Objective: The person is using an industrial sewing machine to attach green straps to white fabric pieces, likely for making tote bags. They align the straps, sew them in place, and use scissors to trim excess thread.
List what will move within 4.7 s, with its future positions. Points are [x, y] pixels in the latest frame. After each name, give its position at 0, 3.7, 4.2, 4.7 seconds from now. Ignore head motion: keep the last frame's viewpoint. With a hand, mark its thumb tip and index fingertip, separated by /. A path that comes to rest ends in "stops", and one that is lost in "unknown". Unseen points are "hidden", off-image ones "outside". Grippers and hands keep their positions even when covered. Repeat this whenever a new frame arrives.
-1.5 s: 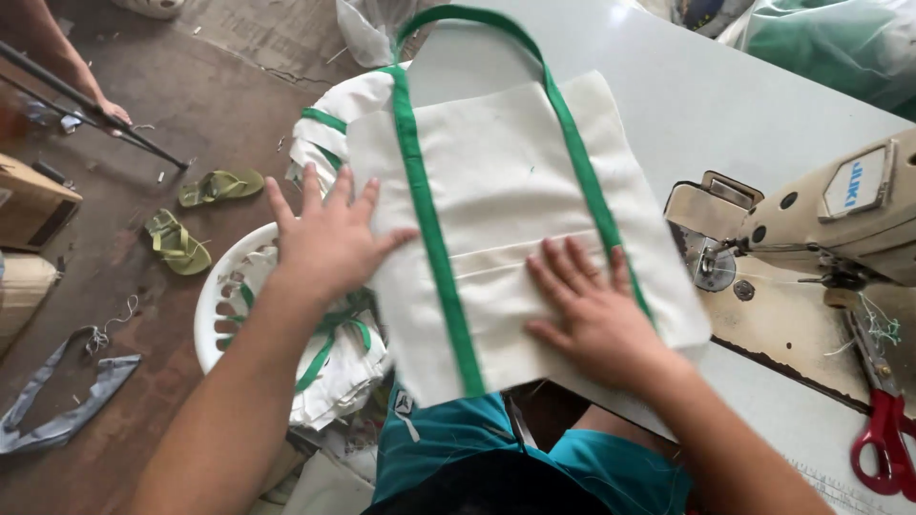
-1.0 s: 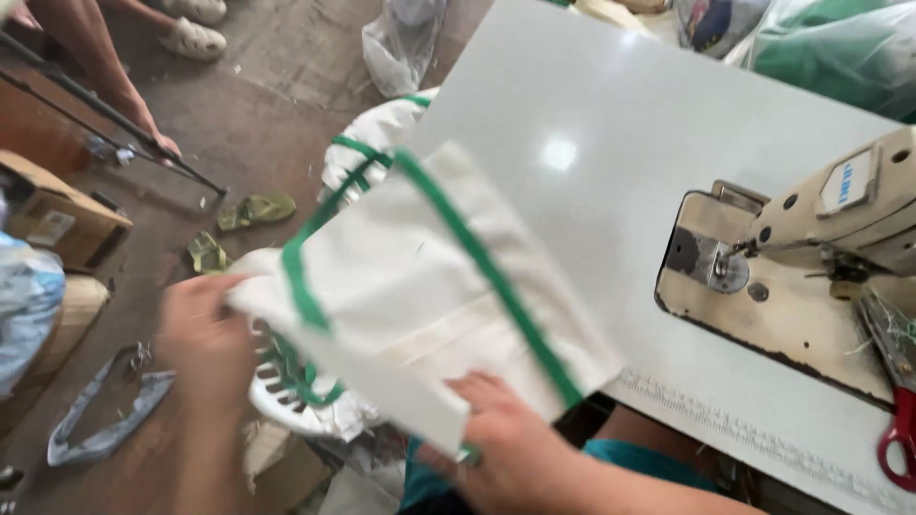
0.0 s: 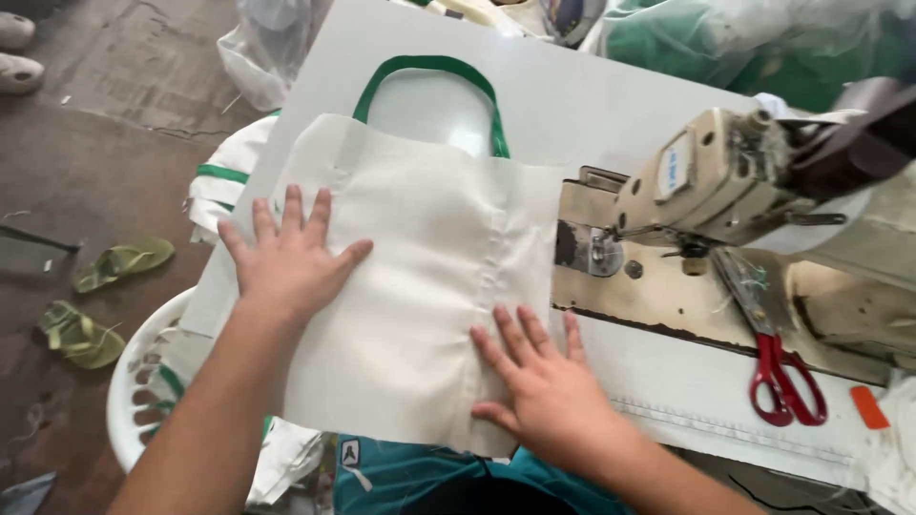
left hand: [373, 225]/[324, 182] outside outside outside

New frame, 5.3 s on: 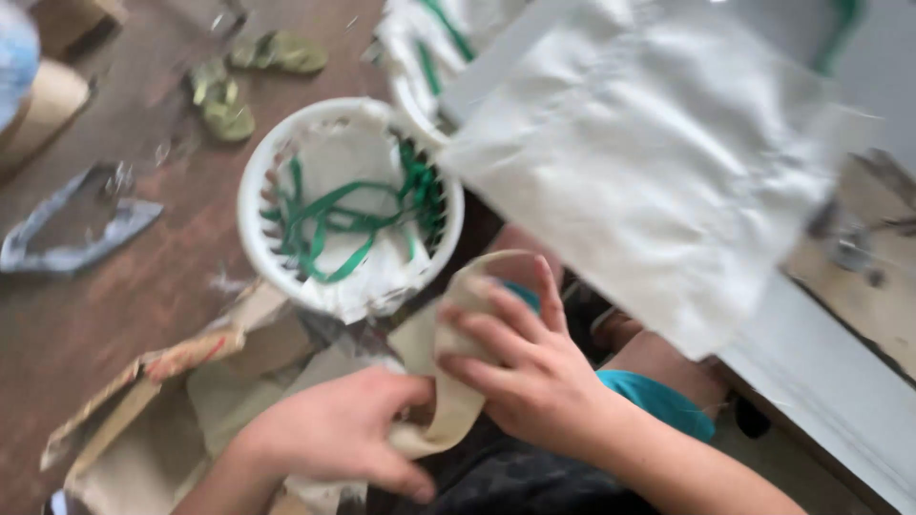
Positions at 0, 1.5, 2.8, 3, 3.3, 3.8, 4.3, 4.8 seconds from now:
beige lining fabric sheet: [458, 358] [594, 187] hidden hidden [662, 55] [603, 118] [590, 133] [579, 128]
left hand: [427, 496]/[420, 432] [505, 29]/[497, 28] unknown
right hand: [473, 367]/[440, 360] [720, 305]/[696, 300] unknown

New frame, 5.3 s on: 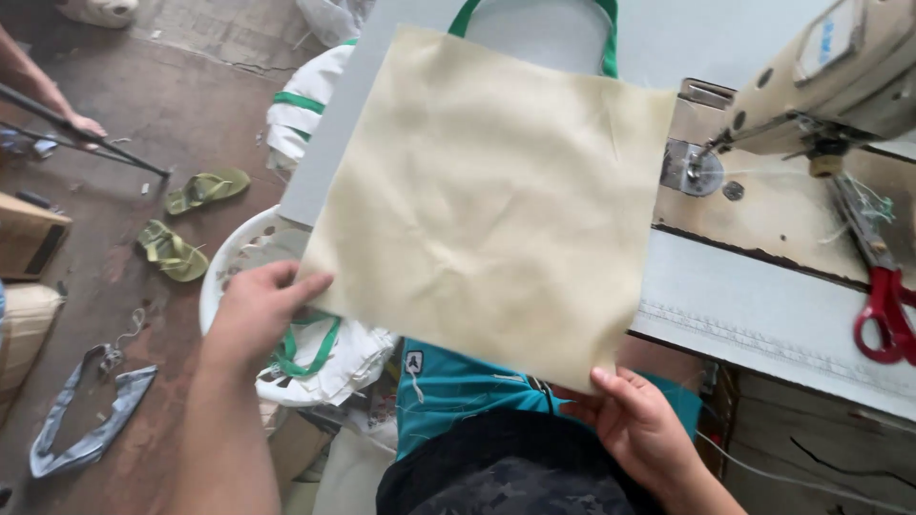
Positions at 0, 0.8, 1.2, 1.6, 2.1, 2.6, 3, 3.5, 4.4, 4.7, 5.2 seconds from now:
white tote bag panel with green strap: [610, 50] [608, 66] [625, 62] [638, 35] outside outside outside outside stops
beige lining fabric sheet: [487, 207] [486, 209] [483, 206] [476, 201] [482, 193] [525, 134] [525, 139] [536, 148] stops
white hemmed fabric strip: hidden hidden hidden hidden hidden hidden hidden hidden hidden [342, 361] [313, 379]
left hand: [330, 273]/[333, 274] [315, 286]/[316, 288] [495, 237]/[490, 197] [638, 211]/[659, 176] [654, 195]/[668, 156] [692, 144]/[696, 114] [700, 140]/[698, 109] [553, 162]/[510, 106] [406, 430]/[405, 435] [368, 336]/[344, 344] [312, 349]/[320, 362]
right hand: [600, 366]/[576, 356] [604, 360]/[590, 347] [597, 360]/[585, 349] [603, 356]/[588, 346] [662, 341]/[658, 331] [656, 273]/[674, 229] [665, 272]/[682, 229] [656, 283]/[670, 233] [531, 363]/[536, 358] [526, 359]/[528, 354] [518, 339]/[516, 340]

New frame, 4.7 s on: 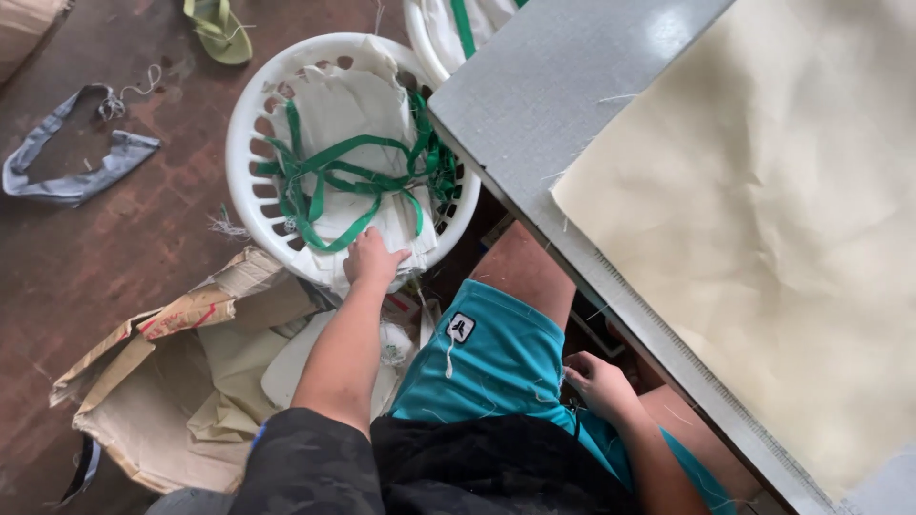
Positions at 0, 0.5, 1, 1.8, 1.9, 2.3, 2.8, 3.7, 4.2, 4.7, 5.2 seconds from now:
white hemmed fabric strip: [372, 265] [338, 277] [311, 184] outside outside outside outside [854, 450] [850, 421] [682, 232] [760, 263]
left hand: [410, 254]/[380, 247] [351, 246]/[352, 261] [261, 145]/[275, 169] [563, 480]/[641, 435] [618, 480]/[699, 473] [624, 347]/[602, 304] [791, 465]/[797, 449] [837, 260]/[798, 238] [782, 124]/[740, 122] [687, 39]/[638, 28] [667, 5]/outside
right hand: [564, 371]/[566, 361] [589, 373]/[582, 368] [579, 415]/[563, 400] outside outside outside outside outside outside outside [878, 513]/[888, 508]

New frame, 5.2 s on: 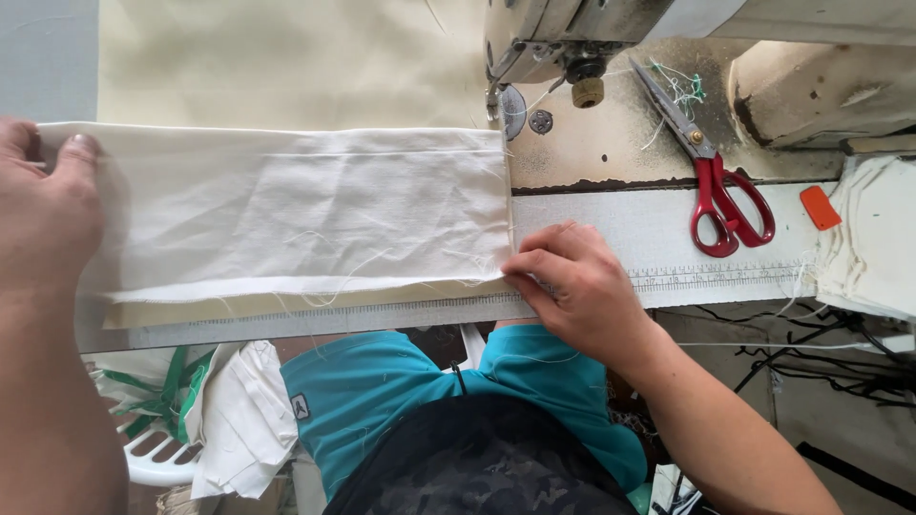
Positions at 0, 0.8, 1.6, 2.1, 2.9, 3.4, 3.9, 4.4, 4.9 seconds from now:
beige lining fabric sheet: [301, 79] [301, 79] [296, 64] [289, 47] [293, 42] [290, 36] outside outside outside
white hemmed fabric strip: [293, 212] [312, 219] [290, 231] [277, 226] [277, 177] [273, 188] [269, 145] [257, 75] [270, 67]
left hand: [85, 136]/[60, 142] [278, 132]/[276, 96] [507, 223]/[498, 154] [501, 222]/[497, 137] [469, 203]/[485, 161] [502, 216]/[482, 146] [504, 173]/[484, 96] [497, 87]/[478, 24] [484, 84]/[479, 12]
right hand: [510, 274]/[507, 267] [511, 277]/[509, 274] [508, 210]/[508, 169] [502, 194]/[501, 139] [514, 262]/[506, 241] [510, 272]/[500, 239] [511, 216]/[495, 184] [580, 194]/[560, 135] unknown

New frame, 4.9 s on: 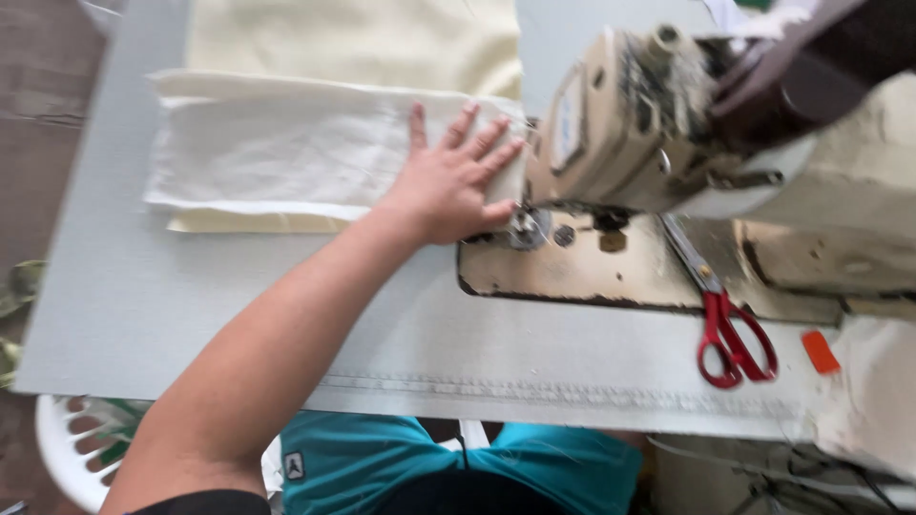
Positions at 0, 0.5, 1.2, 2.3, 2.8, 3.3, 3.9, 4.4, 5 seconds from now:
white tote bag panel with green strap: hidden hidden outside [56, 266] [3, 266] [48, 259] outside [69, 265] [83, 254]
beige lining fabric sheet: [351, 43] [364, 46] [275, 329] [315, 278] [331, 248] [358, 253] [249, 320] [251, 298] [250, 297]
white hemmed fabric strip: [322, 150] [365, 178] [430, 358] [464, 328] [468, 307] [504, 281] [426, 342] [414, 331] [414, 356]
red-handled scissors: [713, 298] [713, 298] [727, 332] hidden hidden hidden [739, 323] stops
left hand: [515, 206]/[519, 142] [281, 35]/[250, 0] [372, 176]/[354, 153] outside [118, 438]/[134, 379] [92, 505]/[118, 452] [126, 473]/[131, 437] [259, 489]/[224, 463] outside/[369, 501]

